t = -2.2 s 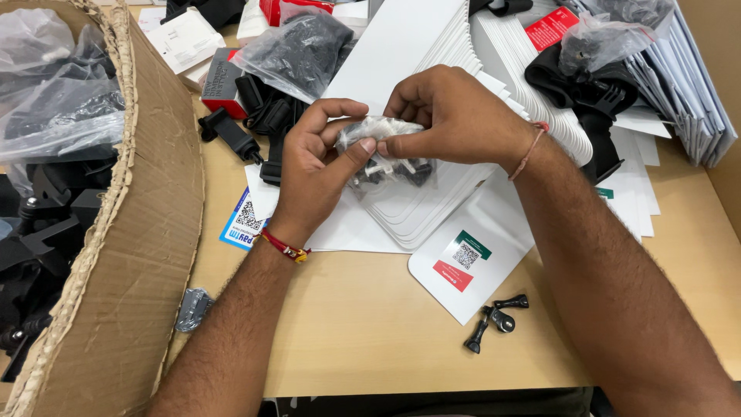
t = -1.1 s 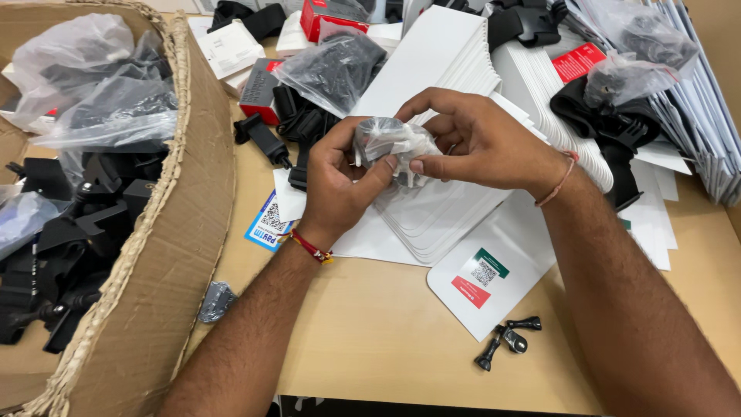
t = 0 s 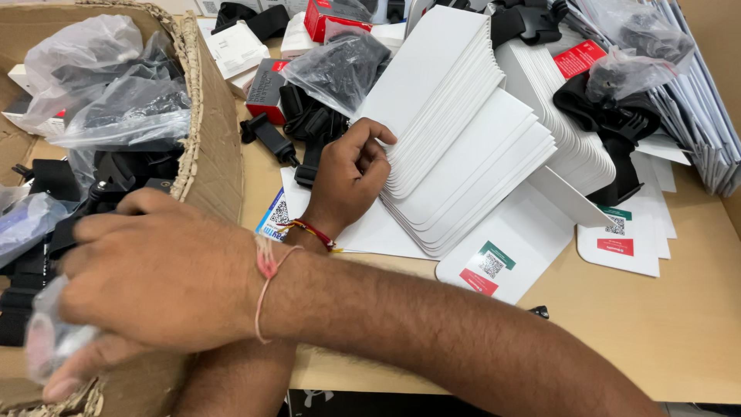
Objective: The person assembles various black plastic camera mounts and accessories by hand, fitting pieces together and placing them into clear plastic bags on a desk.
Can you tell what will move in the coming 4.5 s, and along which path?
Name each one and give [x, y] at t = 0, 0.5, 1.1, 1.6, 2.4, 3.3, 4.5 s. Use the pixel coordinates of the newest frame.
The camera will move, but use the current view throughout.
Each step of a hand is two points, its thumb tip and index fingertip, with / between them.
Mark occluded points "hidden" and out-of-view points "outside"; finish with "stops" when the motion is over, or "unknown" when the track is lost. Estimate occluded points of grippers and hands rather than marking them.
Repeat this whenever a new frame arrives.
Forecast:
clear bag of white and black parts: [56, 332] [87, 279] stops
black strap with camera mount: [310, 125] [310, 125] [339, 117] [350, 121] [426, 130] [405, 132] [390, 143]
left hand: [379, 160]/[389, 144] [388, 152]/[379, 126] [334, 127]/[325, 105] [339, 106]/[316, 83] [386, 132]/[357, 93] [335, 106]/[347, 119] [370, 129]/[374, 114]
right hand: [63, 391]/[90, 321] [313, 171]/[313, 161] [390, 155]/[388, 145] [391, 154]/[389, 123] [445, 100]/[425, 88] [398, 147]/[419, 98] [405, 164]/[407, 101]

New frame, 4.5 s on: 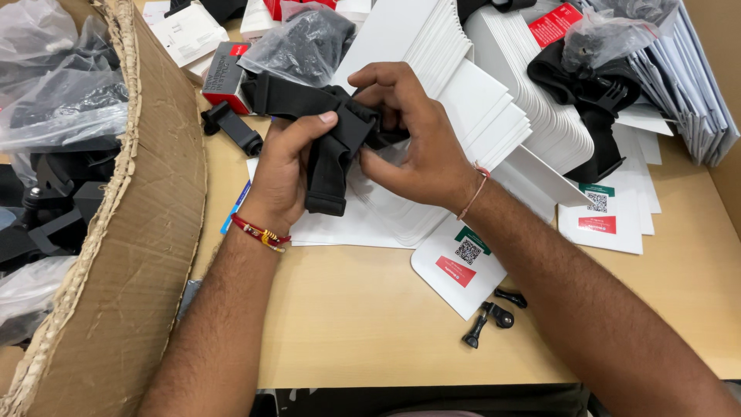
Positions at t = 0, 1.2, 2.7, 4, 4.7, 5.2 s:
black strap with camera mount: [330, 133] [319, 132] [342, 131] [338, 129] [365, 148] [349, 146]
left hand: [325, 116]/[331, 99] [321, 103]/[323, 98] [319, 117]/[348, 96] [330, 136]/[322, 94] [363, 161]/[351, 128] [360, 144]/[348, 127]
right hand: [365, 153]/[359, 82] [331, 181]/[337, 109] [340, 159]/[358, 95] [403, 79]/[417, 70] [369, 102]/[415, 35] [345, 147]/[355, 140]

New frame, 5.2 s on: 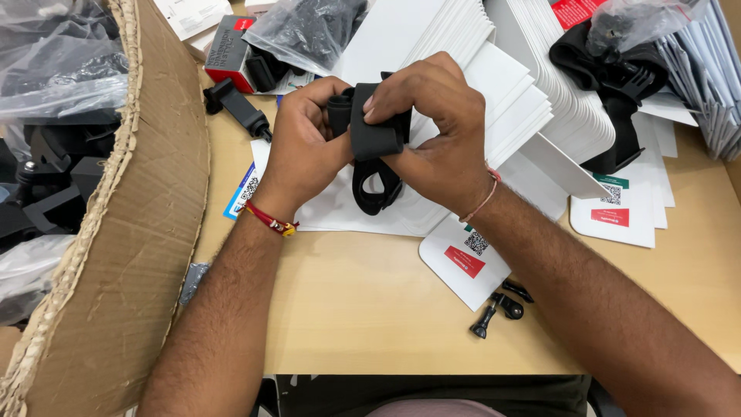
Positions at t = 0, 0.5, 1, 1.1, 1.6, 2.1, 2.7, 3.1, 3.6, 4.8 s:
black strap with camera mount: [370, 127] [365, 116] [378, 117] [382, 114] [332, 74] [325, 64] [337, 76] [338, 77] [363, 93] [348, 69]
left hand: [377, 128]/[364, 110] [327, 110]/[354, 98] [355, 105]/[364, 95] [352, 107]/[365, 94] [309, 80]/[317, 52] [304, 72]/[307, 43] [338, 79]/[317, 55] [338, 85]/[323, 59] [366, 116]/[354, 73] [351, 88]/[351, 77]
right hand: [363, 130]/[375, 122] [372, 136]/[370, 125] [376, 113]/[403, 72] [378, 106]/[412, 52] [373, 108]/[384, 45] [365, 129]/[366, 91] [366, 141]/[360, 114] [358, 146]/[340, 103] [370, 100]/[379, 81] [374, 103]/[375, 88]

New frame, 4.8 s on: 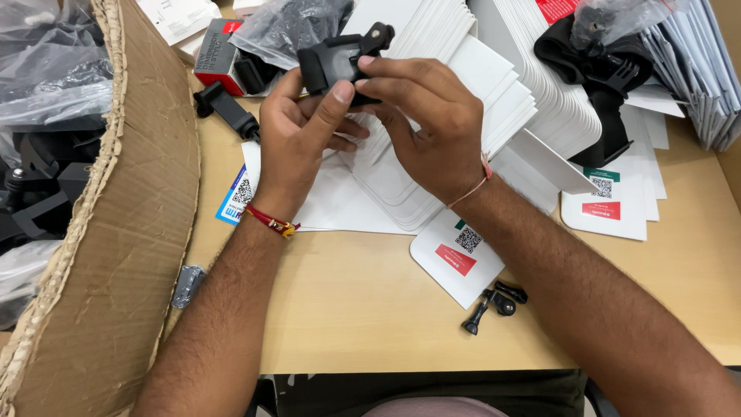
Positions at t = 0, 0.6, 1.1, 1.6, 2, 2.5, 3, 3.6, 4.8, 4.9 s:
black strap with camera mount: [339, 70] [326, 65] [345, 77] [352, 85] [331, 68] outside [29, 245] [40, 237] stops
clear zip bag of black parts: [292, 28] [292, 28] [292, 28] [292, 28] [292, 28] [292, 28] [292, 28] [292, 28] [336, 74] [339, 80]
left hand: [342, 88]/[343, 77] [319, 77]/[321, 54] [346, 95]/[341, 77] [362, 108]/[339, 92] [354, 128]/[356, 113] [343, 130]/[353, 123] [342, 131]/[352, 125] [336, 119]/[345, 100] [349, 143]/[349, 93] [348, 141]/[343, 98]
right hand: [366, 103]/[366, 88] [354, 120]/[385, 34] [370, 107]/[379, 49] [373, 101]/[367, 63] [367, 84]/[376, 40] [4, 176]/[1, 99] [89, 262]/[93, 255] [342, 118]/[328, 105] [365, 119]/[367, 62] [374, 104]/[376, 83]

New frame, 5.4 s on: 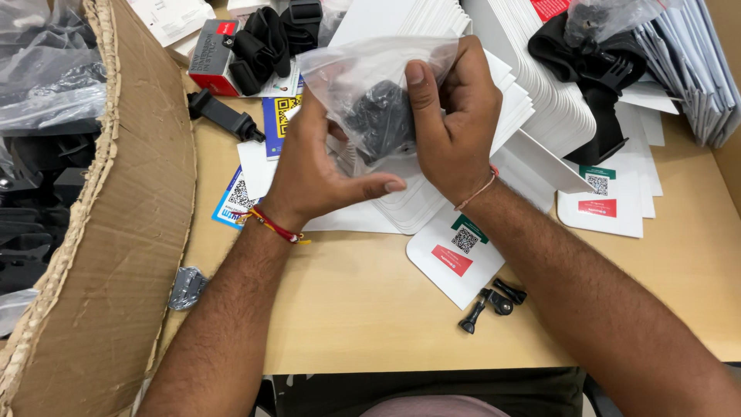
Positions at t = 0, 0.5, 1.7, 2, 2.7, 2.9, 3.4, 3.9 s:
clear zip bag of black parts: [380, 107] [349, 89] [356, 120] [367, 127] [357, 115] [365, 113] [365, 115] [358, 95]
left hand: [399, 189]/[351, 64] [341, 103]/[341, 81] [346, 109]/[345, 93] [346, 117]/[348, 95] [322, 121]/[347, 111] [339, 130]/[357, 111] [368, 123]/[367, 77] [349, 111]/[337, 76]
right hand: [415, 71]/[423, 74] [373, 104]/[382, 65] [372, 104]/[378, 95] [386, 94]/[386, 86] [367, 110]/[373, 108] [377, 101]/[381, 78] [388, 97]/[387, 86] [378, 94]/[390, 65]

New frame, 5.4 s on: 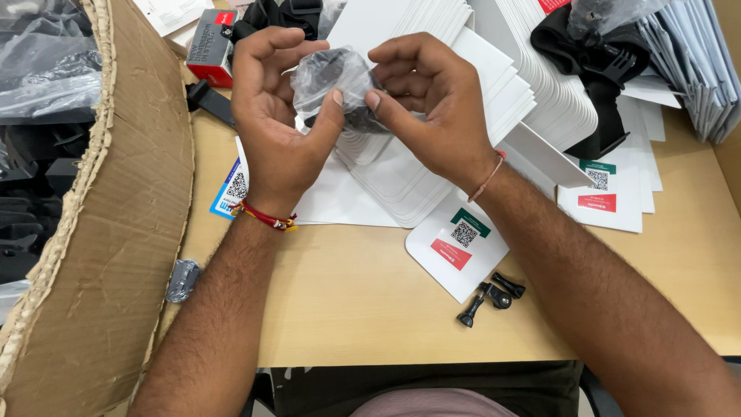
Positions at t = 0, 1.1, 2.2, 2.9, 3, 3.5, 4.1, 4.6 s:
clear zip bag of black parts: [336, 89] [314, 76] outside outside stops
bundled black strap with mount: [257, 21] [257, 21] [257, 21] [257, 21] [257, 21] [283, 51] [280, 39] [362, 80]
left hand: [335, 97]/[296, 47] [265, 71]/[273, 52] [323, 106]/[322, 83] [295, 99]/[291, 56] [298, 97]/[290, 55] [285, 90]/[261, 56] [244, 44]/[242, 48] [358, 95]/[330, 57]
right hand: [369, 98]/[374, 58] [340, 102]/[353, 63] [30, 348]/outside [341, 168]/[335, 165] [343, 171]/[335, 165] [342, 170]/[338, 166] [345, 141]/[334, 125] [369, 83]/[370, 51]

